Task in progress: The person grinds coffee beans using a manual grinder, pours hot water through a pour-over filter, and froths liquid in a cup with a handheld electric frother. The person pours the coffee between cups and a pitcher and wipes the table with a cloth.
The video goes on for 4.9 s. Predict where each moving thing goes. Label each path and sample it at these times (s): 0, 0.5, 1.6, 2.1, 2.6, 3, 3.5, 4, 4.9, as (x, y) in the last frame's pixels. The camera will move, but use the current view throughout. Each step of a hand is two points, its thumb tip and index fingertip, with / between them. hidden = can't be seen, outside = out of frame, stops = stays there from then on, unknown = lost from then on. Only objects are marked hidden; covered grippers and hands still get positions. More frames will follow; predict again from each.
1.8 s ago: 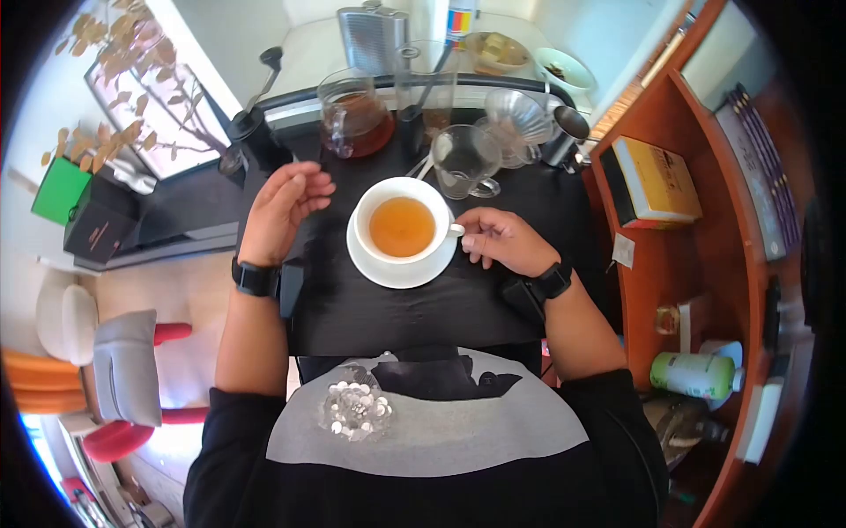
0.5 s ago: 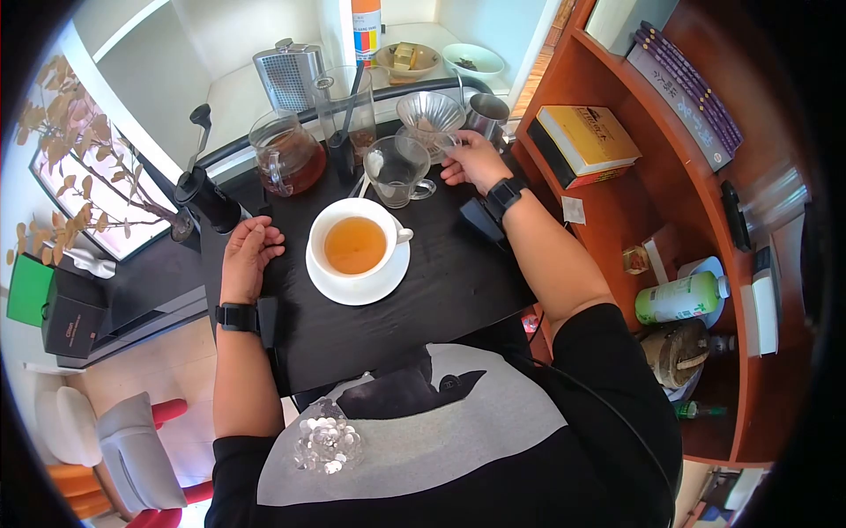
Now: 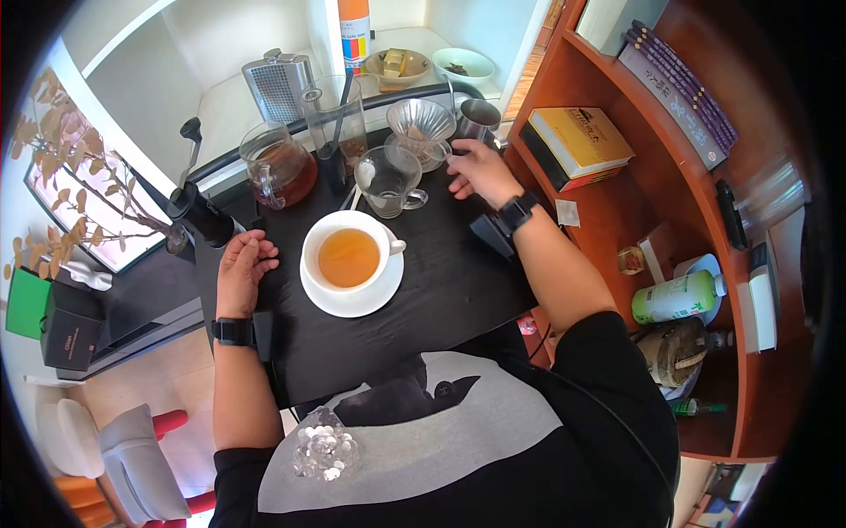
white ceramic cup: (348, 252) (348, 252) (351, 247) (361, 242) (373, 244) (495, 173) (558, 117) (543, 119) (531, 116)
steel gooseneck kettle: (476, 123) (475, 129) (489, 162) stops
right hand: (450, 158)/(453, 148) (491, 143)/(496, 143) (393, 250)/(388, 244) (398, 241)/(399, 256) (421, 244)/(423, 263) (564, 175)/(555, 201) (603, 121)/(600, 140) (583, 117)/(584, 137) (562, 118)/(569, 127)

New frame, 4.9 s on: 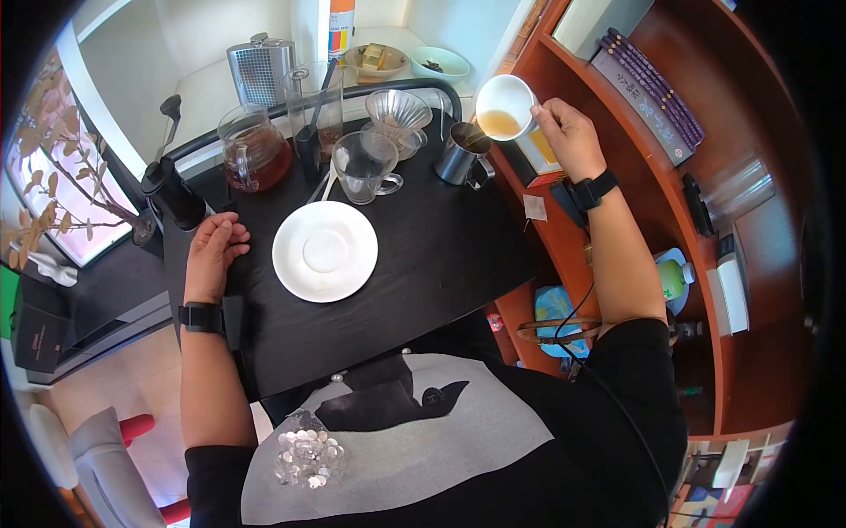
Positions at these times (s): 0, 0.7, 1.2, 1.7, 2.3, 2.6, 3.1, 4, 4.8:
white ceramic cup: (506, 108) (490, 111) (495, 155) (335, 248) (350, 236) (365, 230) (380, 234) (329, 261) (329, 261)
clear pour-over dripper: (398, 117) (398, 117) (398, 117) (398, 117) (398, 117) (398, 117) (398, 117) (399, 117) (350, 181)
right hand: (537, 111)/(543, 119) (514, 123)/(524, 121) (562, 161)/(553, 182) (396, 232)/(394, 255) (390, 248)/(384, 267) (389, 251)/(386, 267) (399, 255)/(399, 254) (414, 131)/(412, 142) (420, 188)/(410, 211)

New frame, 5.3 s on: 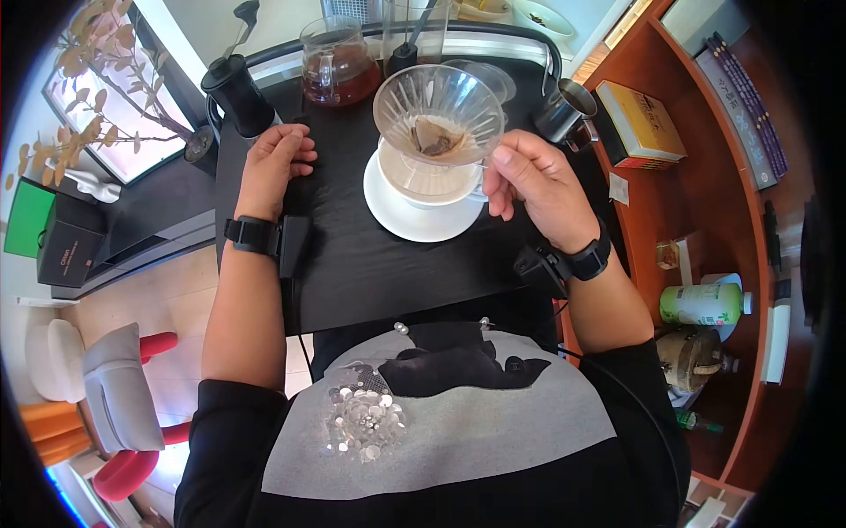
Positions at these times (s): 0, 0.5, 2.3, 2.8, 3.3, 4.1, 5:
clear pour-over dripper: (438, 124) (440, 132) (500, 39) (483, 56) stops
right hand: (501, 150)/(493, 175) (503, 162)/(495, 182) (563, 69)/(544, 86) (535, 73)/(519, 91) unknown

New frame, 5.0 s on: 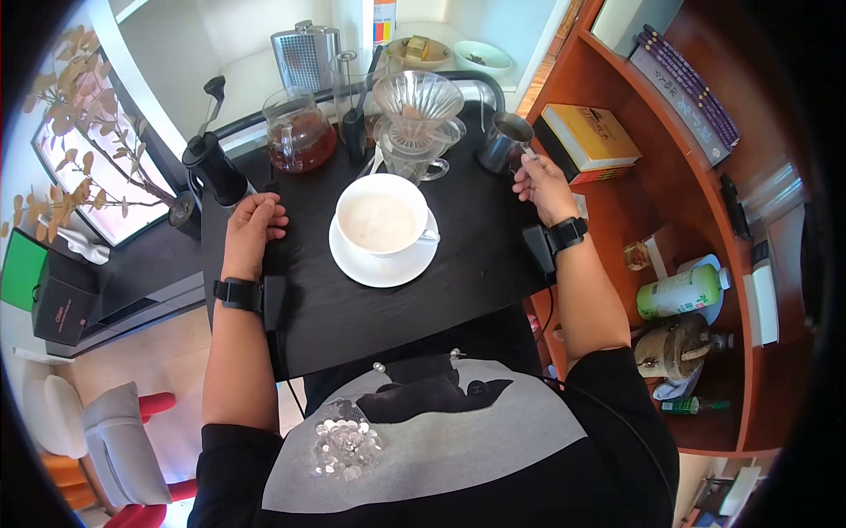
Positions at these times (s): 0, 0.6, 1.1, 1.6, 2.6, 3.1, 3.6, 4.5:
steel gooseneck kettle: (505, 143) (562, 131) (574, 118) (576, 110) (580, 94) (576, 90) (562, 94) (558, 102)
right hand: (525, 155)/(520, 169) (613, 139)/(609, 163) (629, 99)/(636, 133) unknown

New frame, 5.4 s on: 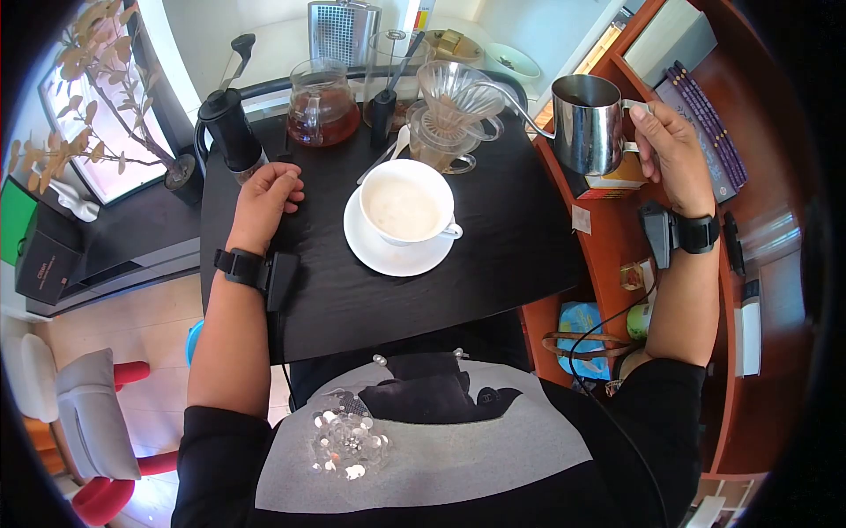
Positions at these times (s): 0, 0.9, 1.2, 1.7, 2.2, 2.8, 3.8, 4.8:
steel gooseneck kettle: (587, 125) (592, 128) (593, 126) (592, 123) (585, 114) (583, 123) (557, 134) (516, 127)
right hand: (637, 107)/(640, 135) (641, 112)/(641, 136) (644, 108)/(643, 133) (642, 108)/(640, 127) (633, 98)/(637, 125) (636, 103)/(636, 129) (598, 154)/(585, 167) (567, 144)/(555, 149)

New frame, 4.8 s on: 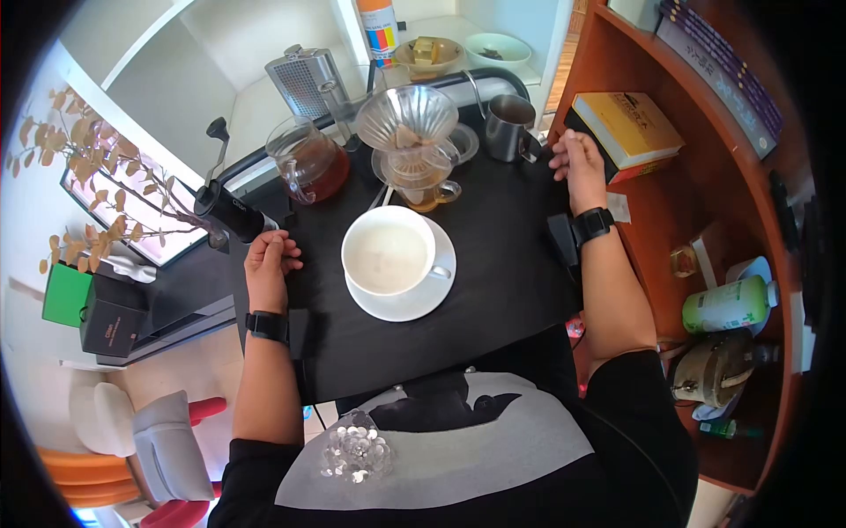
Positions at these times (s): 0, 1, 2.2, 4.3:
clear pour-over dripper: (407, 129) (407, 129) (404, 134) (449, 114)
right hand: (569, 132)/(558, 141) (552, 138)/(547, 159) (439, 148)/(453, 156) (473, 133)/(473, 144)

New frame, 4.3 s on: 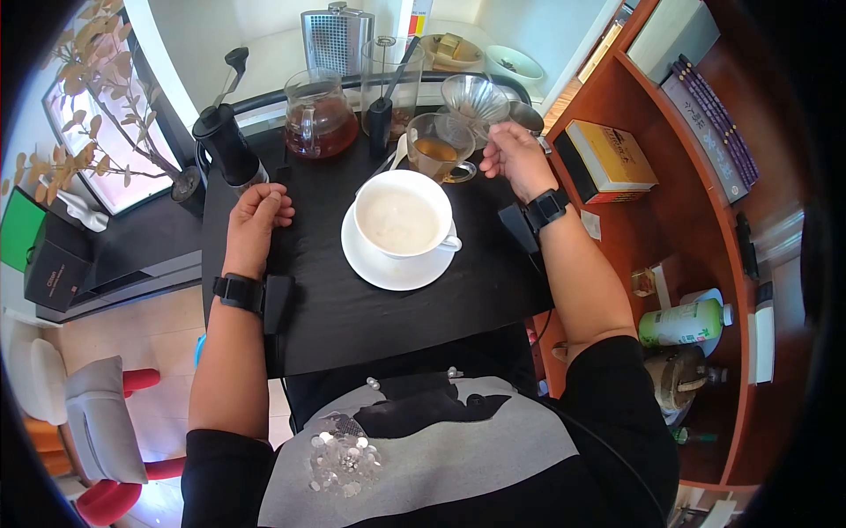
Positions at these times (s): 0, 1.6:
right hand: (495, 126)/(490, 137) (482, 155)/(473, 169)

